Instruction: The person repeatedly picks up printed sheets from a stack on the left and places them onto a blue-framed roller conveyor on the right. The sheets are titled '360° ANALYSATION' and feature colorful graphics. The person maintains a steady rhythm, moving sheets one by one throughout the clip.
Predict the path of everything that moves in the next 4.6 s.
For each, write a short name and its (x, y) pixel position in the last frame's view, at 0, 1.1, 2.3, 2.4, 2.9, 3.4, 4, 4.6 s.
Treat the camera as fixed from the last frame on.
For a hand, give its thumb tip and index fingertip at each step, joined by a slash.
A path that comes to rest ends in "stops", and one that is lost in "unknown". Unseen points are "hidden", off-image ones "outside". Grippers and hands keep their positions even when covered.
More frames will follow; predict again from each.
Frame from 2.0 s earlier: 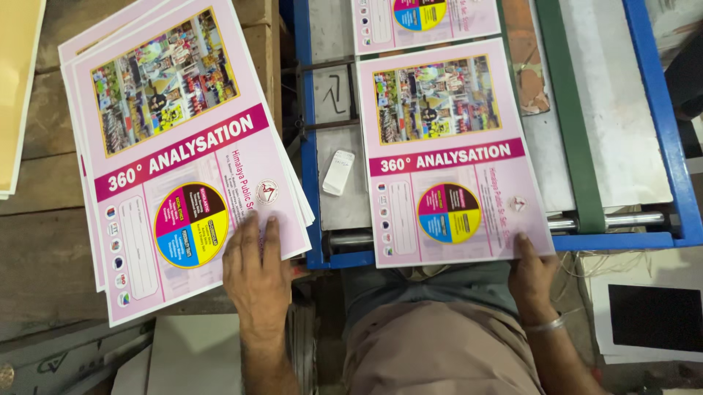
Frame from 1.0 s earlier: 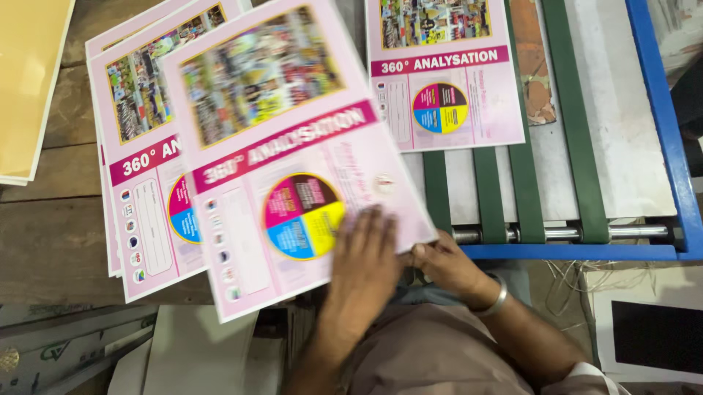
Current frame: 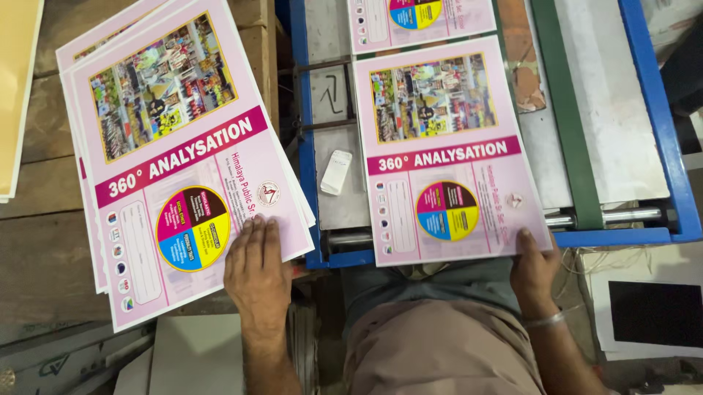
pink printed sheet: (448, 153) outside outside outside hidden hidden hidden hidden
pink printed sheet: (183, 157) (305, 144) (444, 113) (444, 103) (422, 11) (422, 11) (422, 11) hidden
pink printed sheet: hidden (156, 161) (188, 150) (188, 151) (287, 152) (456, 119) (449, 146) (423, 12)
pink printed sheet: hidden hidden hidden hidden (143, 178) (143, 178) (188, 154) (175, 161)
left hand: (277, 248)/(272, 222) (403, 269)/(383, 227) (299, 251)/(282, 218) (285, 257)/(277, 217) (391, 254)/(390, 224) (286, 241)/(282, 208) (284, 243)/(276, 218) (243, 244)/(233, 219)
right hand: (524, 233)/(527, 220) (425, 218)/(414, 200) (511, 184)/(513, 178) (507, 184)/(501, 179) (411, 234)/(398, 210) (531, 183)/(539, 167) (516, 225)/(520, 211) (475, 207)/(467, 197)

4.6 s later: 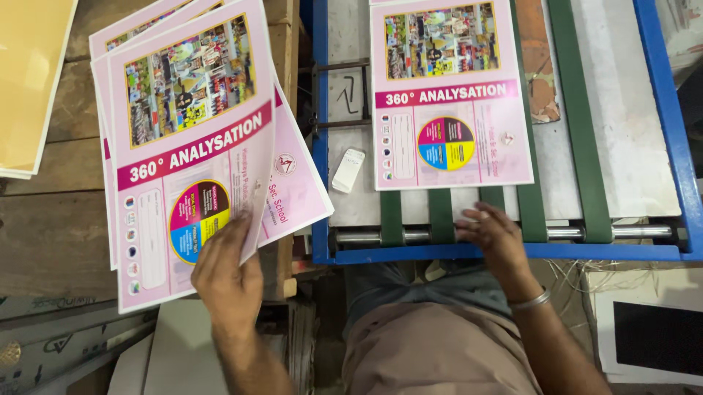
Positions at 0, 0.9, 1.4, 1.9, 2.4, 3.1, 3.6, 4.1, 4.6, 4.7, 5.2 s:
pink printed sheet: (196, 149) (475, 135) (459, 143) (448, 76) (448, 76) (448, 76) (448, 76) hidden hidden hidden hidden
pink printed sheet: (291, 176) (291, 176) (208, 146) (203, 147) (316, 141) (471, 155) (455, 123) (480, 51) stops
pink printed sheet: hidden hidden hidden hidden (167, 152) (206, 135) (207, 142) (185, 132) (371, 129) (413, 121) (473, 153)
left hand: (252, 237)/(243, 211) (292, 226)/(289, 201) (289, 238)/(286, 209) (266, 249)/(265, 213) (421, 268)/(407, 225) (291, 229)/(290, 209) (294, 239)/(291, 211) (213, 225)/(210, 204) (353, 260)/(337, 226) (319, 249)/(299, 216) (277, 238)/(276, 215)
right hand: (482, 212)/(474, 202) (545, 213)/(552, 197) (524, 232)/(528, 222) (511, 201)/(504, 196) (427, 227)/(417, 205) (536, 242)/(544, 223) (515, 199)/(519, 188) (488, 215)/(481, 204) (451, 205)/(445, 194) (491, 195)/(489, 181) (533, 250)/(540, 234)

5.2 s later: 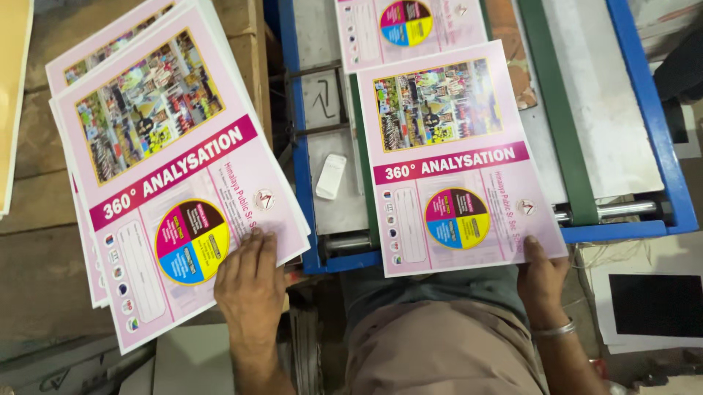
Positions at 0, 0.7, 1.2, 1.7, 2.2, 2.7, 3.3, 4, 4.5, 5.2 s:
pink printed sheet: (456, 161) (397, 6) (397, 6) (397, 6) (397, 6) (397, 6) hidden hidden hidden hidden
pink printed sheet: (176, 173) (173, 183) (257, 193) (447, 122) (438, 145) (415, 106) (415, 106) (415, 106) (415, 106) hidden
pink printed sheet: hidden hidden (131, 189) (131, 189) (180, 172) (175, 189) (326, 154) (443, 161) (430, 112) (400, 7)
pink printed sheet: hidden hidden hidden hidden hidden hidden (161, 169) (161, 169) (167, 175) (201, 168)
left hand: (272, 258)/(268, 234) (283, 270)/(275, 237) (384, 262)/(377, 229) (283, 256)/(273, 218) (287, 254)/(274, 224) (264, 274)/(258, 235) (369, 268)/(345, 236) (268, 256)/(258, 231) (269, 266)/(260, 237) (296, 252)/(291, 221)
right hand: (529, 238)/(534, 222) (489, 175)/(481, 171) (400, 239)/(384, 216) (521, 177)/(526, 163) (512, 212)/(515, 199) (482, 185)/(474, 181) (447, 207)/(440, 193) (513, 237)/(517, 220) (489, 177)/(490, 168) (397, 245)/(375, 224)

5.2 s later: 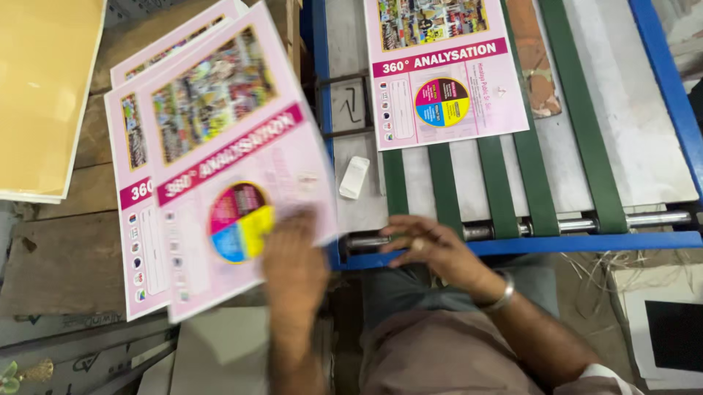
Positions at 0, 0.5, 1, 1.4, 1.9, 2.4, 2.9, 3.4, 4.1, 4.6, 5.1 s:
pink printed sheet: (233, 157) (431, 106) (462, 142) (452, 100) (424, 2) (424, 2) (424, 2) (424, 2) hidden hidden hidden
pink printed sheet: (134, 187) (134, 187) (198, 159) (203, 166) (255, 163) (444, 97) (457, 149) (439, 26) stops
pink printed sheet: hidden hidden hidden hidden (133, 186) (133, 186) (192, 152) (198, 161) (357, 138) (476, 138) (454, 121)
left hand: (317, 242)/(313, 210) (296, 247)/(278, 221) (288, 246)/(276, 218) (291, 256)/(281, 224) (351, 252)/(347, 212) (287, 239)/(269, 215) (290, 232)/(272, 206) (278, 254)/(273, 216) (354, 249)/(327, 213) (276, 231)/(265, 208) (277, 231)/(273, 216)
right hand: (415, 240)/(394, 220) (522, 167)/(528, 151) (540, 218)/(545, 205) (519, 167)/(516, 162) (415, 241)/(397, 221) (519, 174)/(527, 160) (530, 228)/(533, 217) (507, 185)/(500, 181) (453, 204)/(449, 192) (546, 221)/(554, 205) (525, 199)/(532, 187)

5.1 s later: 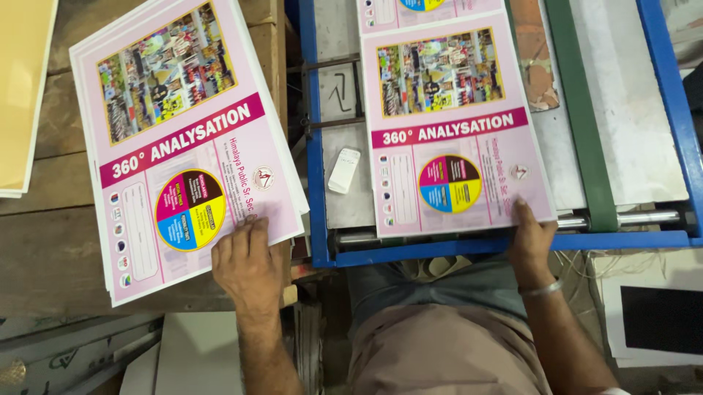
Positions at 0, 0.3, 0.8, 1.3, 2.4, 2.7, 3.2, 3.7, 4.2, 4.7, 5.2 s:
pink printed sheet: (453, 127) (422, 85) (422, 85) (422, 85) hidden hidden hidden hidden hidden hidden hidden
pink printed sheet: (183, 140) (184, 138) (272, 141) (452, 128) (441, 72) (441, 72) (441, 72) (441, 72) (441, 72) hidden hidden
pink printed sheet: hidden hidden (136, 150) (136, 150) (190, 147) (226, 151) (415, 109) (462, 154) (448, 108) (437, 63) (437, 63)
pink printed sheet: hidden hidden hidden hidden hidden (177, 134) (177, 134) (177, 134) (188, 142) (223, 154) (421, 108)
left hand: (267, 234)/(263, 219) (270, 241)/(262, 213) (405, 249)/(395, 214) (280, 213)/(271, 188) (275, 241)/(266, 208) (313, 244)/(307, 207) (307, 227)/(284, 199) (281, 224)/(274, 202) (279, 228)/(269, 207) (325, 245)/(315, 207) (307, 220)/(282, 190)
right hand: (519, 201)/(525, 189) (502, 190)/(495, 184) (421, 217)/(407, 196) (542, 192)/(552, 167) (510, 181)/(505, 174) (447, 220)/(432, 202) (504, 185)/(507, 166) (530, 236)/(538, 217) (507, 181)/(504, 176) (435, 226)/(419, 208) (518, 179)/(519, 162)

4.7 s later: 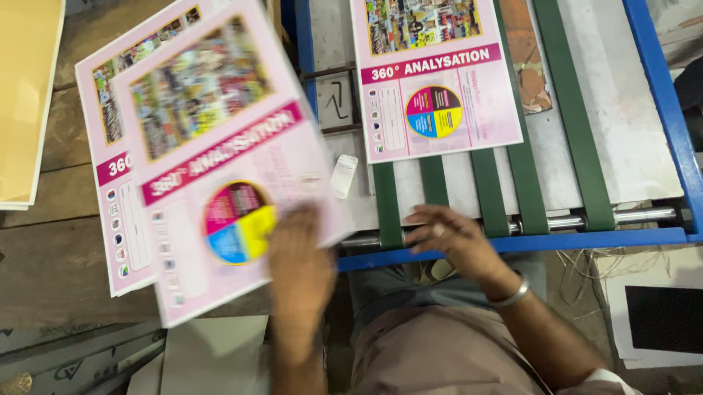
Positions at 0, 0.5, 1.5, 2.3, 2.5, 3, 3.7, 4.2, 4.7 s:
pink printed sheet: (225, 156) (418, 109) (447, 104) (449, 30) (449, 30) (449, 30) hidden hidden hidden
pink printed sheet: (115, 159) (115, 159) (190, 142) (311, 126) (395, 110) (449, 145) (417, 58) stops
pink printed sheet: hidden hidden hidden (167, 143) (167, 143) (190, 132) (184, 143) (290, 133) (460, 119)
left hand: (326, 245)/(316, 207) (308, 220)/(283, 191) (284, 229)/(276, 208) (395, 253)/(377, 219) (304, 227)/(289, 202) (280, 227)/(268, 199) (268, 237)/(266, 205) (405, 252)/(391, 213) (281, 219)/(273, 193)
right hand: (434, 224)/(419, 207) (515, 177)/(517, 161) (508, 179)/(502, 173) (426, 206)/(416, 191) (494, 175)/(494, 162) (527, 230)/(532, 216) (507, 177)/(501, 170) (414, 217)/(402, 201) (536, 191)/(542, 177)

